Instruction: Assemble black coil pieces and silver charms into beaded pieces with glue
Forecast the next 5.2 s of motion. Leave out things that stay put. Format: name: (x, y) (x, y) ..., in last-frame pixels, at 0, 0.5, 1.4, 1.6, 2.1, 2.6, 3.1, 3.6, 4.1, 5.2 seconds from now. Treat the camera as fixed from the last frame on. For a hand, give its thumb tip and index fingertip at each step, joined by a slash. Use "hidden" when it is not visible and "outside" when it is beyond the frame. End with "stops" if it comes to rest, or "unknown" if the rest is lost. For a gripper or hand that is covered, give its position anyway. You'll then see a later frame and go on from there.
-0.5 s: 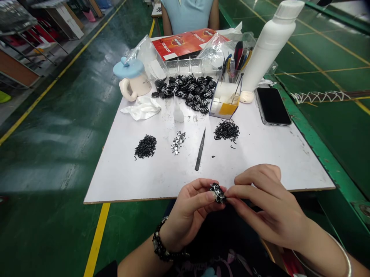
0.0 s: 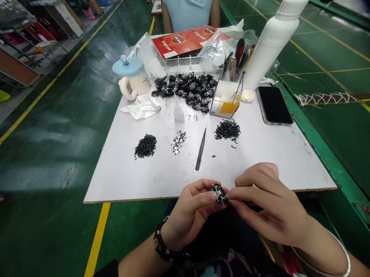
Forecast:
black and silver beaded piece: (219, 193) (220, 194) (226, 201) (226, 198) (225, 191) (226, 187) (225, 187) (223, 191) (227, 191) (229, 185)
left hand: (220, 193)/(220, 185) (218, 194)/(221, 186) (212, 206)/(231, 202) (211, 203)/(230, 201) (213, 196)/(230, 191) (216, 198)/(227, 189) (215, 196)/(227, 191) (220, 197)/(230, 187) (231, 196)/(227, 186) (232, 187)/(224, 179)
right hand: (235, 197)/(228, 197) (237, 202)/(230, 188) (231, 203)/(223, 193) (230, 202)/(221, 191) (225, 198)/(220, 184) (220, 197)/(217, 179) (221, 198)/(215, 183) (230, 194)/(225, 185) (229, 188)/(233, 193) (230, 193)/(233, 179)

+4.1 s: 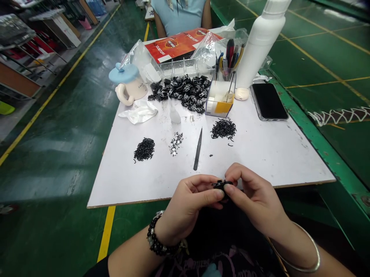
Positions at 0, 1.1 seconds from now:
left hand: (225, 194)/(222, 184) (226, 185)/(220, 177)
right hand: (225, 185)/(229, 190) (226, 190)/(227, 177)

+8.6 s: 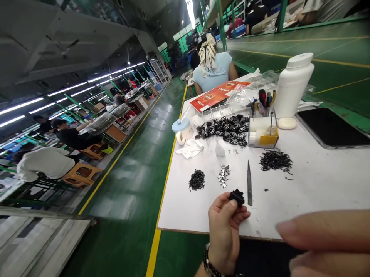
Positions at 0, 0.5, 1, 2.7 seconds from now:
black and silver beaded piece: (236, 198) (235, 196) (235, 197) (277, 221)
small translucent glue bottle: (220, 150) (220, 150) (220, 150) outside
left hand: (238, 200)/(230, 196) (238, 198)/(229, 195) (236, 198)/(229, 193) (280, 231)/(268, 224)

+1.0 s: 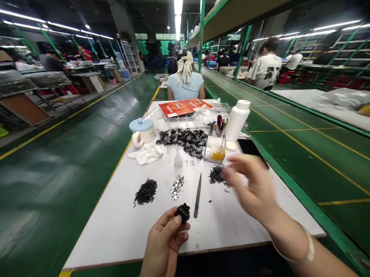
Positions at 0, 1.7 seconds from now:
black and silver beaded piece: (183, 213) (214, 236)
small translucent glue bottle: (178, 160) (258, 275)
left hand: (184, 216)/(178, 209) (215, 245)/(207, 240)

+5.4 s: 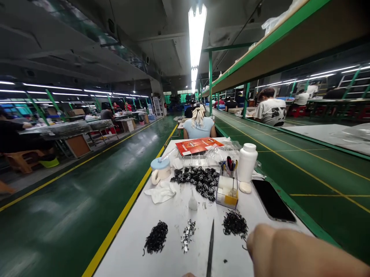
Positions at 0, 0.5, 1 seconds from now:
thin black-tipped applicator stick: (234, 185) (241, 188) (252, 192)

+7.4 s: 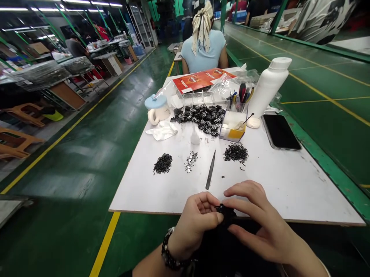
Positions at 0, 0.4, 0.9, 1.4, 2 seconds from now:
black and silver beaded piece: (226, 215) (229, 223) (237, 227) (244, 237) (252, 248)
left hand: (228, 218)/(219, 209) (233, 227)/(224, 218) (241, 232)/(230, 221) (240, 245)/(249, 232) (241, 246)/(261, 245)
right hand: (233, 223)/(223, 205) (234, 233)/(227, 214) (242, 237)/(234, 219) (260, 243)/(250, 240) (261, 247)/(253, 255)

